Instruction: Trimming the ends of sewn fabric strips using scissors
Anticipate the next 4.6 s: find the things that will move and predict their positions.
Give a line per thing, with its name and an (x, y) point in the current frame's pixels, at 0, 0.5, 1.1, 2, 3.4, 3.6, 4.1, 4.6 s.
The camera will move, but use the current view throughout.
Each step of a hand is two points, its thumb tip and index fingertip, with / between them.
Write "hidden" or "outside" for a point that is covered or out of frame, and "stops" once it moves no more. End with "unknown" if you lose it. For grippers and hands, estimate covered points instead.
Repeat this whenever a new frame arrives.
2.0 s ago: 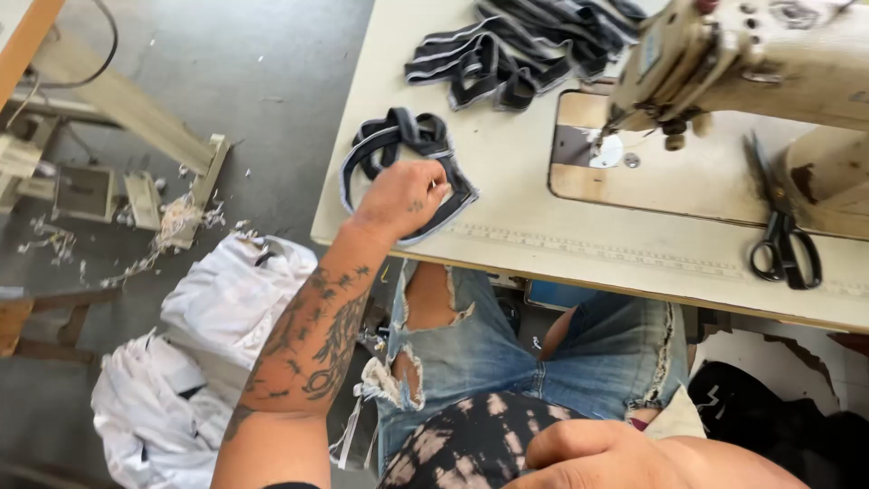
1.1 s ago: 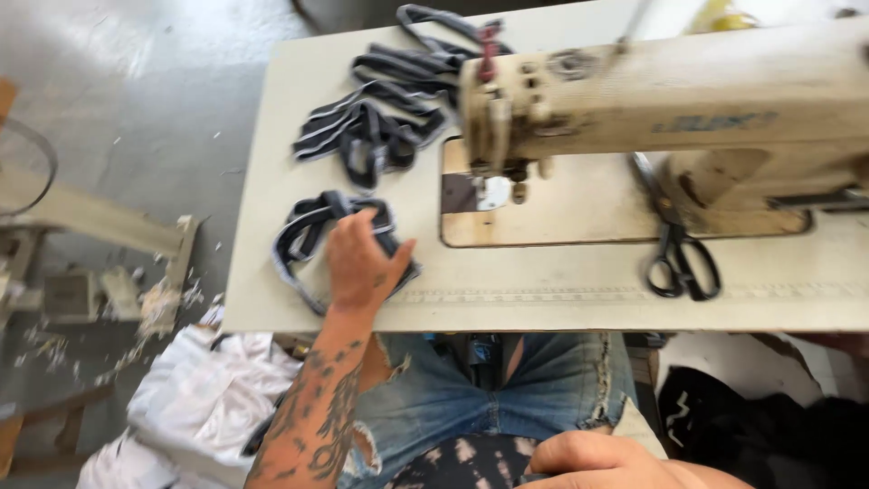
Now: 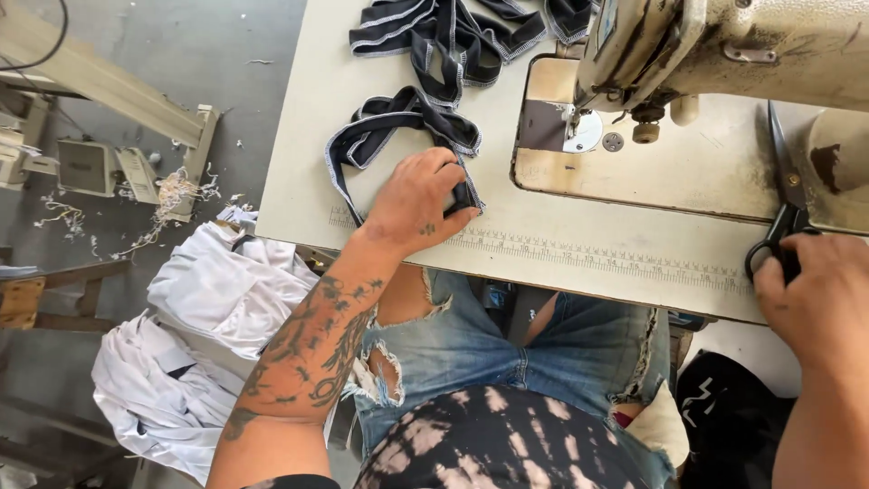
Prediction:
large black scissors: (793, 211) (690, 285) (509, 250) (498, 225) (526, 208) (521, 198) (539, 232) (502, 207)
dark fabric loop with white stitching: (394, 163) (378, 184) (375, 186) (376, 184) (369, 197) (365, 195) (336, 207) (336, 207)
dark fabric loop with white stitching: (418, 120) (418, 120) (418, 120) (418, 120) (418, 120) (418, 120) (383, 135) (393, 144)
left hand: (471, 210)/(454, 186) (469, 237)/(449, 190) (471, 243)/(444, 191) (429, 208)/(432, 175) (447, 242)/(444, 206) (444, 238)/(442, 210) (432, 162)/(427, 163) (450, 189)/(417, 171)
right hand: (784, 260)/(798, 242) (731, 343)/(717, 278) (572, 297)/(544, 266) (549, 274)/(527, 237) (585, 255)/(551, 225) (576, 244)/(543, 217) (603, 279)/(561, 248) (552, 250)/(528, 221)

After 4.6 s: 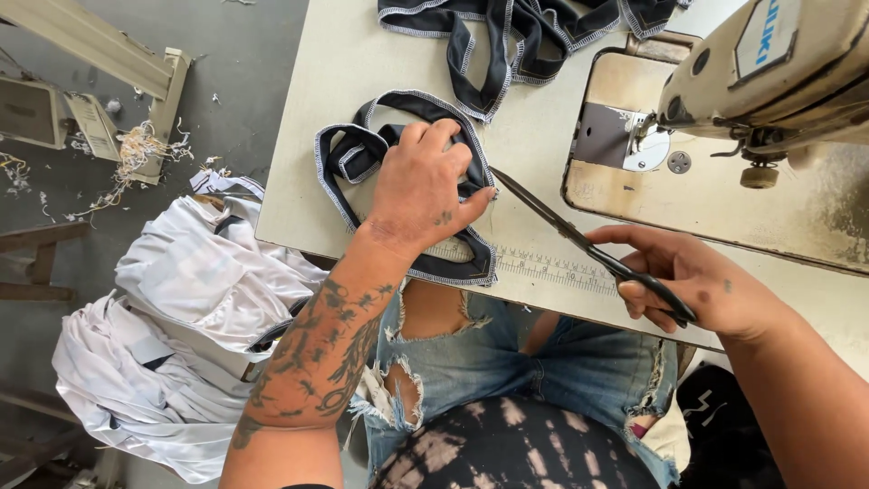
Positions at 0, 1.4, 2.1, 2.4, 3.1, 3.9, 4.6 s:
large black scissors: (589, 247) (558, 226) (540, 220) (540, 219) (573, 224) (582, 211) (605, 247)
dark fabric loop with white stitching: (421, 133) (391, 133) (371, 131) (367, 130) (366, 146) (369, 147) (397, 168)
dark fabric loop with white stitching: (468, 52) (468, 52) (468, 52) (468, 52) (468, 52) (468, 52) (444, 44)
left hand: (492, 196)/(456, 172) (459, 181)/(439, 149) (449, 174)/(433, 130) (451, 179)/(433, 128) (418, 179)/(431, 170) (451, 195)/(457, 161) (451, 128)/(456, 120)
right hand: (623, 288)/(584, 243) (587, 264)/(552, 222) (567, 257)/(538, 217) (564, 257)/(536, 216) (607, 260)/(569, 217) (607, 250)/(573, 209) (634, 293)/(602, 243)

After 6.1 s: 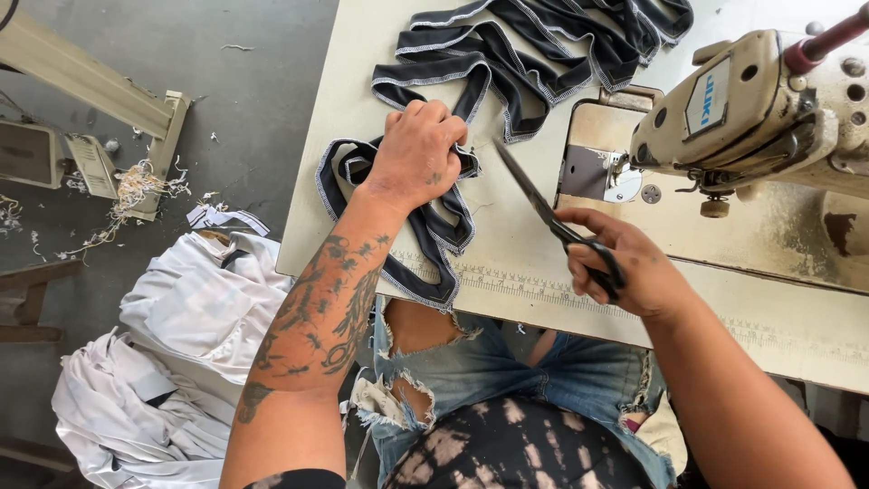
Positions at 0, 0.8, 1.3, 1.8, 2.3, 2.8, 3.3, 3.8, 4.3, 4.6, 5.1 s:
large black scissors: (557, 224) (539, 221) (561, 232) (553, 235) (621, 317) (596, 303) (578, 295) (582, 268) (610, 278) (596, 276) (616, 253)
dark fabric loop with white stitching: (437, 95) (432, 95) (432, 96) (435, 129) stops
dark fabric loop with white stitching: (505, 79) (505, 79) (505, 79) (510, 78) (514, 140) (494, 147) (486, 140) stops
left hand: (446, 157)/(452, 147) (442, 162)/(450, 154) (458, 165)/(471, 148) (467, 137)/(505, 127) (489, 230)/(473, 221) (503, 238)/(490, 210) (502, 240)/(491, 210) (496, 218)/(489, 198) (482, 230)/(485, 231) (483, 231)/(485, 233) (528, 254)/(511, 199)
right hand: (572, 247)/(554, 217) (560, 250)/(540, 218) (574, 256)/(558, 225) (557, 270)/(552, 234) (631, 369)/(614, 317) (626, 341)/(594, 297) (605, 332)/(579, 291) (604, 305)/(583, 264) (642, 316)/(602, 276) (622, 309)/(586, 273) (641, 285)/(609, 252)

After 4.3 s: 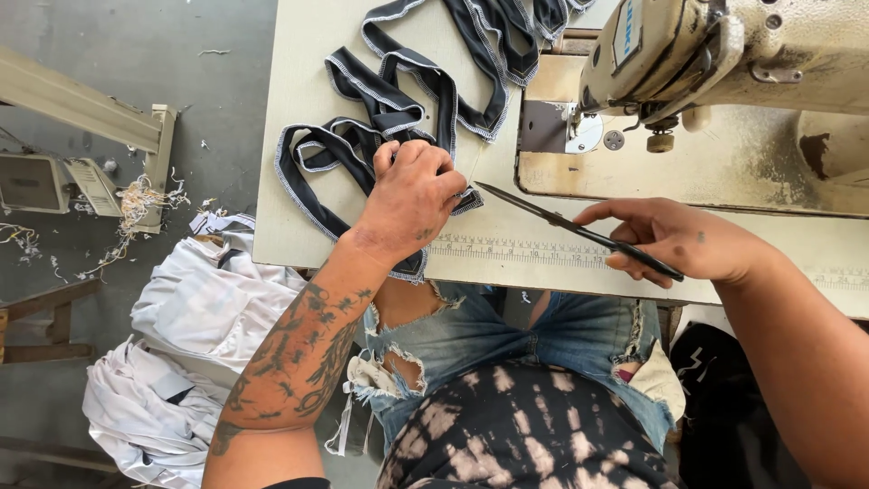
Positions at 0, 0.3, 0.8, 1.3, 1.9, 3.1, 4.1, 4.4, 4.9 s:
large black scissors: (576, 228) (562, 228) (580, 202) (562, 206) (608, 301) (562, 287) (579, 268) (561, 264) (574, 238)
dark fabric loop with white stitching: (434, 109) (436, 108) (438, 110) (402, 122) stops
dark fabric loop with white stitching: (458, 65) (458, 65) (458, 65) (458, 65) (468, 73) (444, 155) stops
left hand: (450, 197)/(451, 197) (451, 198)/(452, 199) (497, 215)/(477, 163) (478, 217)/(450, 208) (440, 143)/(451, 118) (487, 237)/(459, 214) (444, 227)/(452, 226) (442, 228)/(451, 228) (447, 233)/(467, 217)
right hand: (607, 261)/(570, 228) (589, 257)/(554, 227) (605, 232)/(576, 204) (592, 249)/(561, 209) (649, 354)/(612, 307) (589, 322)/(557, 284) (611, 303)/(574, 265) (590, 298)/(555, 262) (598, 272)/(568, 237)

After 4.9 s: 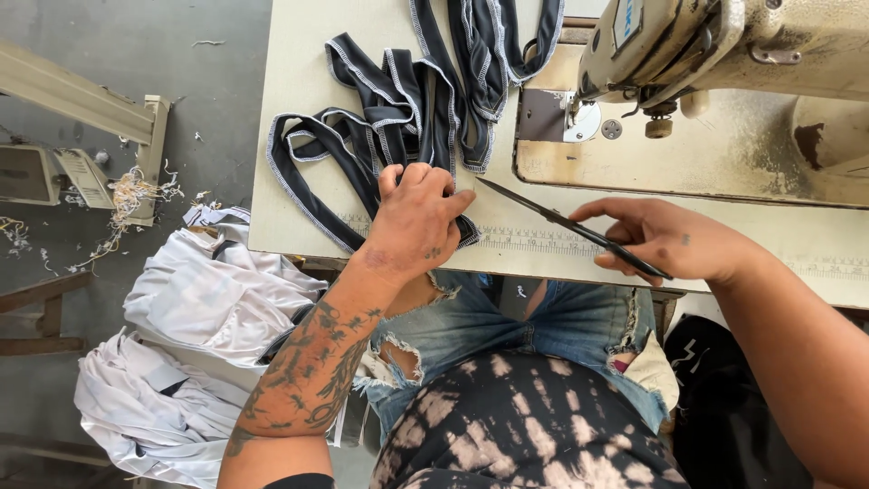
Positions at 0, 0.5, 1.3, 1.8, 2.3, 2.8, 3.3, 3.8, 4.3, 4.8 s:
large black scissors: (570, 225) (582, 249) (564, 214) (554, 240) (556, 221) (566, 237) (563, 242) (573, 206) (589, 225) (567, 188)
dark fabric loop with white stitching: (437, 144) (426, 96) (426, 96) (426, 96) (426, 96) (426, 96) (426, 96) (426, 96) hidden hidden
dark fabric loop with white stitching: (468, 95) (462, 83) (446, 83) (448, 82) (448, 85) (447, 88) (444, 91) (446, 91) (413, 63) (413, 63)
dark fabric loop with white stitching: (487, 60) (487, 60) (487, 60) (487, 60) (487, 60) (487, 60) (487, 60) (487, 60) (482, 46) (461, 48)
left hand: (443, 221)/(464, 205) (451, 181)/(477, 162) (472, 183)/(459, 158) (473, 185)/(460, 156) (467, 169)/(461, 151) (448, 173)/(452, 167) (443, 180)/(449, 174) (449, 183)/(483, 163) (481, 136)/(493, 138) (470, 125)/(465, 106)
right hand: (594, 259)/(565, 225) (616, 289)/(581, 250) (581, 243)/(565, 210) (577, 268)/(554, 233) (577, 255)/(558, 214) (586, 261)/(562, 229) (585, 282)/(560, 242) (595, 237)/(569, 205) (613, 262)/(585, 224) (580, 217)/(570, 186)

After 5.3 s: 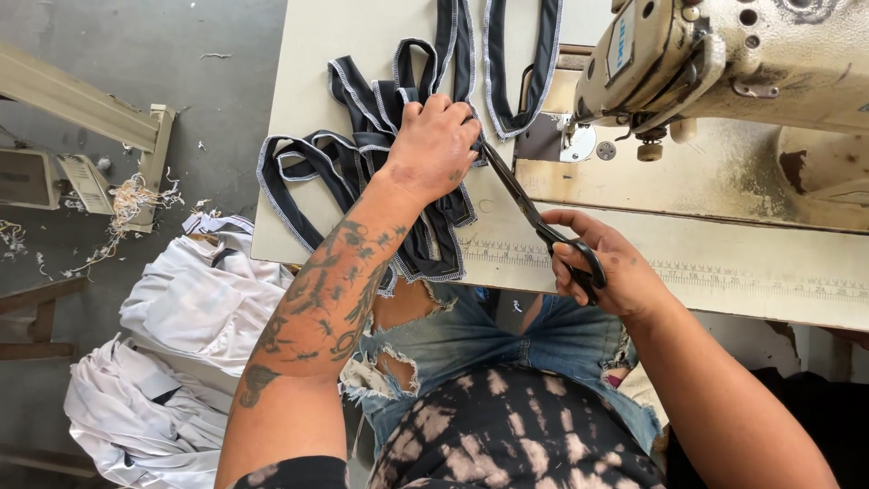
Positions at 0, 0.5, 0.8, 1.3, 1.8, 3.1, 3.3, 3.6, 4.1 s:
large black scissors: (540, 225) (546, 207) (552, 216) (531, 223) (532, 210) (688, 348) (759, 350) (737, 369) (734, 378)
dark fabric loop with white stitching: (310, 206) (310, 206) (310, 206) (310, 206) (310, 206) (396, 262) (608, 403) (627, 410) (646, 398)
dark fabric loop with white stitching: (456, 75) (455, 73) (453, 71) (453, 74) (454, 73) (463, 94) stops
left hand: (472, 155)/(472, 132) (472, 143)/(469, 120) (452, 141)/(460, 138) (452, 143)/(458, 140) (456, 148)/(472, 151) (378, 247)/(357, 279) (629, 446)/(599, 437) (634, 433)/(637, 388) (674, 415)/(649, 421)
right hand: (559, 246)/(542, 216) (555, 235)/(548, 201) (566, 242)/(555, 211) (541, 251)/(531, 219) (539, 232)/(533, 207) (646, 427)/(659, 350) (649, 456)/(698, 349) (653, 439)/(698, 366) (696, 471)/(701, 368)

